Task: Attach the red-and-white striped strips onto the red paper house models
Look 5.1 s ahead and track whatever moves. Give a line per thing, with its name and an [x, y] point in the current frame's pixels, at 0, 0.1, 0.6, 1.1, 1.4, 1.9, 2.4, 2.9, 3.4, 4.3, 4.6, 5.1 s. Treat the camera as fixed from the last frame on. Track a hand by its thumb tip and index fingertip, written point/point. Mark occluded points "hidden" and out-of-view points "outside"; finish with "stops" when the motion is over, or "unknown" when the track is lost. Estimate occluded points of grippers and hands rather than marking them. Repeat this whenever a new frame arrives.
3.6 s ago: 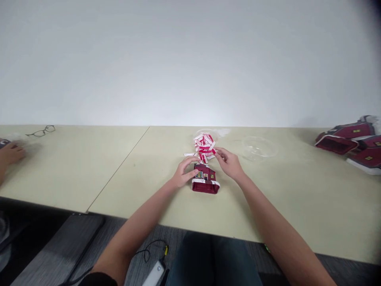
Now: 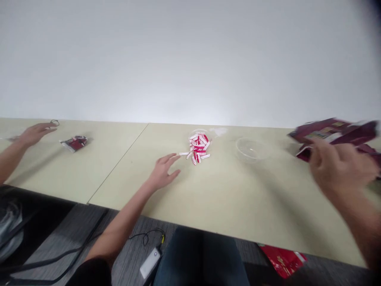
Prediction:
red paper house model: [333, 133] [247, 170] [187, 183] [184, 182] [188, 183] [193, 184] [195, 183] [195, 183] [194, 183] [195, 182] [196, 182] [189, 184]
red-and-white striped strip: [184, 154] [184, 154] [184, 154] [185, 153] [185, 153] [188, 163] [189, 164] [190, 167] [191, 169] [191, 171] [191, 170] [187, 172]
left hand: [180, 171]/[179, 157] [196, 176]/[198, 162] [192, 176]/[191, 167] [192, 176]/[191, 166] [188, 168]/[188, 164] [187, 165]/[187, 159] [187, 166]/[188, 162] [189, 169]/[190, 164] [188, 171]/[190, 169] [186, 171]/[188, 170] [184, 169]/[189, 170] [190, 184]/[180, 172]
right hand: [309, 145]/[313, 147] [253, 170]/[253, 164] [192, 166]/[195, 158] unknown

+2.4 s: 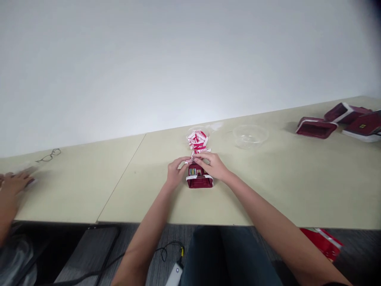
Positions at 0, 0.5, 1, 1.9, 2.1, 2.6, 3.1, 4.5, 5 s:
red paper house model: [199, 176] [199, 177] [199, 176] [200, 177] [201, 176] [196, 177] [99, 170] hidden hidden
red paper house model: [316, 128] [316, 128] [316, 128] [316, 128] [316, 128] [316, 128] [316, 128] [233, 175] [211, 179]
red-and-white striped strip: [191, 161] [193, 164] [195, 166] [195, 168] [195, 167] [191, 170] hidden hidden hidden
left hand: [190, 164]/[190, 160] [192, 166]/[193, 162] [192, 168]/[193, 166] [189, 168]/[192, 168] [187, 167]/[193, 168] [197, 180]/[184, 171] [128, 162]/[107, 158] [207, 170]/[207, 160] [196, 159]/[201, 162]
right hand: [195, 161]/[191, 159] [197, 162]/[196, 164] [199, 166]/[197, 167] [199, 167]/[198, 168] [201, 167]/[200, 170] [216, 171]/[201, 168] [324, 201]/[314, 187] [245, 171]/[239, 164] [209, 153]/[208, 152]

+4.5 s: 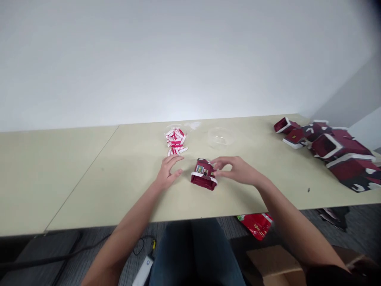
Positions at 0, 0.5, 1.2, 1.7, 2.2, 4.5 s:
red paper house model: [204, 174] [183, 177] [184, 176] [185, 177] [186, 177] hidden
red paper house model: [297, 137] [297, 137] [297, 137] [297, 137] [297, 137] [288, 137]
red-and-white striped strip: [183, 150] [180, 149] [179, 158] [180, 168] [180, 168] hidden
left hand: [181, 169]/[183, 159] [172, 158]/[177, 161] [178, 159]/[178, 156] [179, 168]/[178, 168] [178, 169]/[176, 170] [139, 154]/[130, 142]
right hand: [214, 171]/[210, 164] [185, 152]/[184, 151] [183, 157]/[181, 161] [184, 168]/[182, 167] [183, 169]/[184, 170] [283, 129]/[298, 126]

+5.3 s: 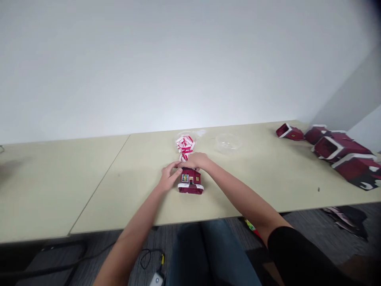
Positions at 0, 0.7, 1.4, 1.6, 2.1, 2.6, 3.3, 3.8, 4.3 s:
red paper house model: [190, 180] [195, 179] [203, 177] [205, 177] [208, 177] [208, 176] [212, 177] hidden hidden
red paper house model: [331, 148] [331, 148] [331, 148] [331, 148] [331, 148] [331, 148] [331, 148] [333, 145] [321, 144]
red-and-white striped strip: hidden [189, 154] [193, 170] [195, 170] [197, 171] [197, 171] hidden hidden hidden
left hand: [182, 169]/[180, 163] [191, 170]/[186, 163] [194, 171]/[190, 170] [194, 172]/[192, 172] [196, 172]/[193, 172] [195, 173]/[191, 175] [211, 178]/[202, 169] unknown
right hand: [181, 167]/[191, 168] [193, 159]/[191, 156] [196, 171]/[193, 169] [199, 169]/[196, 169] [202, 171]/[200, 171] [201, 171]/[199, 172] [208, 170]/[202, 169] [318, 150]/[343, 140] [324, 143]/[345, 143]

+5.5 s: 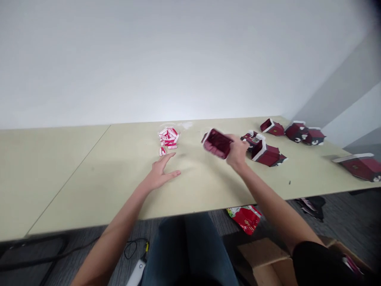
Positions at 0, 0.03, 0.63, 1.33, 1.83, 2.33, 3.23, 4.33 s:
red paper house model: [218, 144] [210, 150] [151, 160] [165, 170] [169, 174] stops
red-and-white striped strip: hidden hidden hidden [166, 153] [176, 153] [166, 162] [166, 167] [166, 167]
left hand: [179, 172]/[174, 154] [179, 173]/[175, 154] [149, 156]/[150, 146] [156, 155]/[157, 152] [164, 164]/[163, 159] [163, 164]/[162, 164] [162, 168]/[161, 169] [163, 170]/[161, 171]
right hand: [229, 144]/[222, 140] [222, 147]/[215, 143] [158, 173]/[158, 160] [176, 158]/[168, 159] [179, 154]/[177, 153] [171, 163]/[168, 165] [170, 168]/[169, 168] [170, 167]/[170, 170]

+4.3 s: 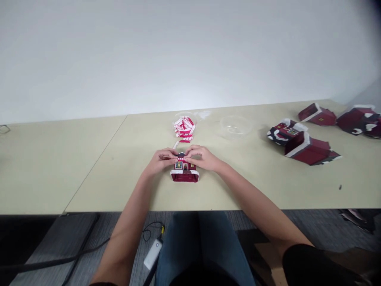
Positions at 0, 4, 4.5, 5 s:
red-and-white striped strip: [176, 145] [176, 148] [196, 155] [193, 166]
right hand: [185, 160]/[186, 162] [178, 149]/[178, 149] [194, 160]/[194, 151] [197, 166]/[188, 162]

